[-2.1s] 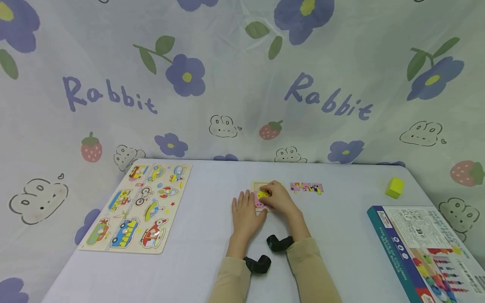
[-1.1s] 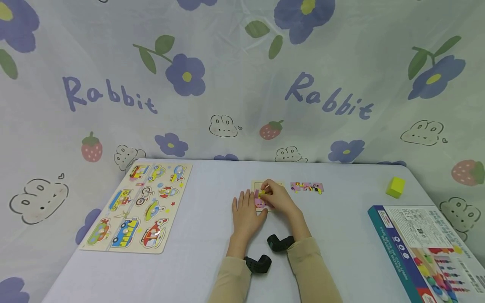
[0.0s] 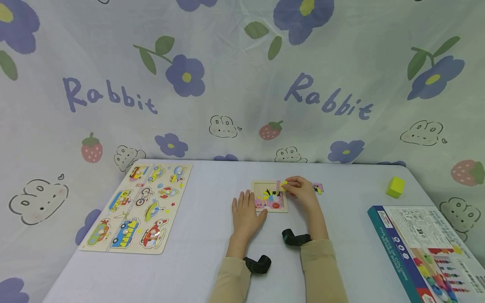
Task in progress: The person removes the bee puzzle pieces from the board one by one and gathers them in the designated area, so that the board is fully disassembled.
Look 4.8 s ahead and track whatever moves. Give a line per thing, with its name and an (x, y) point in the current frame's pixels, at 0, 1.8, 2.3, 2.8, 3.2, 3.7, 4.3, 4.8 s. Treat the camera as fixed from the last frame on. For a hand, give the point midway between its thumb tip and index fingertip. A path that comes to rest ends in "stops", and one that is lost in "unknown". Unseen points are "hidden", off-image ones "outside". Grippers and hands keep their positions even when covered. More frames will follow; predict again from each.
pink and yellow bee-face puzzle piece: (282, 185) (297, 194) stops
right hand: (281, 184) (298, 193) (298, 193) (298, 193) (295, 188) (285, 185) (273, 189) (266, 194)

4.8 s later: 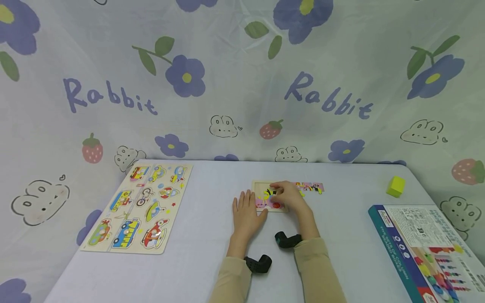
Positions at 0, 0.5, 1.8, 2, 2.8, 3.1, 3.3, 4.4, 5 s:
yellow and black striped bee-body puzzle piece: (269, 194) (269, 194) (274, 189) (276, 188) (293, 187) (296, 188) (298, 188) (308, 193) (307, 194)
right hand: (266, 194) (263, 196) (270, 189) (274, 188) (292, 188) (295, 188) (297, 189) (309, 195) (309, 194)

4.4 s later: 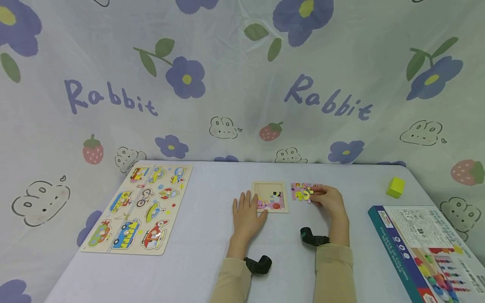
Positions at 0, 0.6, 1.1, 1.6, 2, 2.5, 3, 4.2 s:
right hand: (309, 195) (309, 194) (301, 186) (291, 187) (288, 187) (281, 191) (276, 196) (274, 196)

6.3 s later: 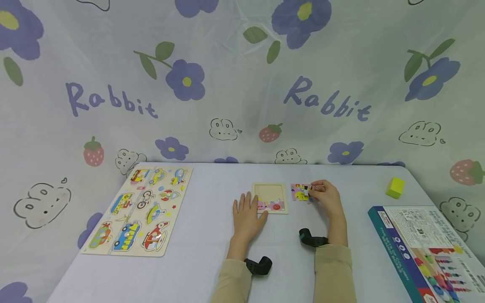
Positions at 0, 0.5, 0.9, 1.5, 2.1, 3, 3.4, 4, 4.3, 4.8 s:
pink and black bee-tail puzzle piece: (308, 188) (318, 192) stops
right hand: (308, 189) (319, 190) (319, 194) (319, 194) (308, 185) (271, 187) (263, 193) (257, 203) stops

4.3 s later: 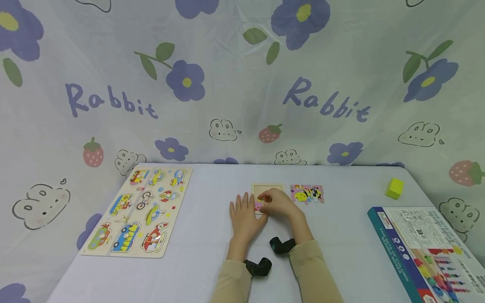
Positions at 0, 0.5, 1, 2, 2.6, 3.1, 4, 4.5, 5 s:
pink flower corner puzzle piece: (259, 205) (260, 205) (259, 206) (287, 199) (298, 207) stops
right hand: (255, 206) (255, 207) (256, 205) (284, 196) (296, 204) (296, 204) (283, 198) (271, 203) (269, 209)

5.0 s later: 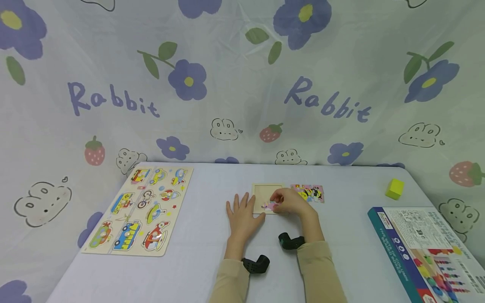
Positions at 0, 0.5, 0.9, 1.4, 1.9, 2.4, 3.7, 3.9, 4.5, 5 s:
pink patterned edge puzzle piece: (270, 206) (270, 205) (272, 200) (281, 198) (291, 197) (301, 198) (309, 205) (309, 206) (308, 207) hidden
right hand: (269, 208) (268, 206) (271, 199) (281, 197) (292, 196) (303, 195) (310, 202) (310, 202) (302, 196) (284, 198)

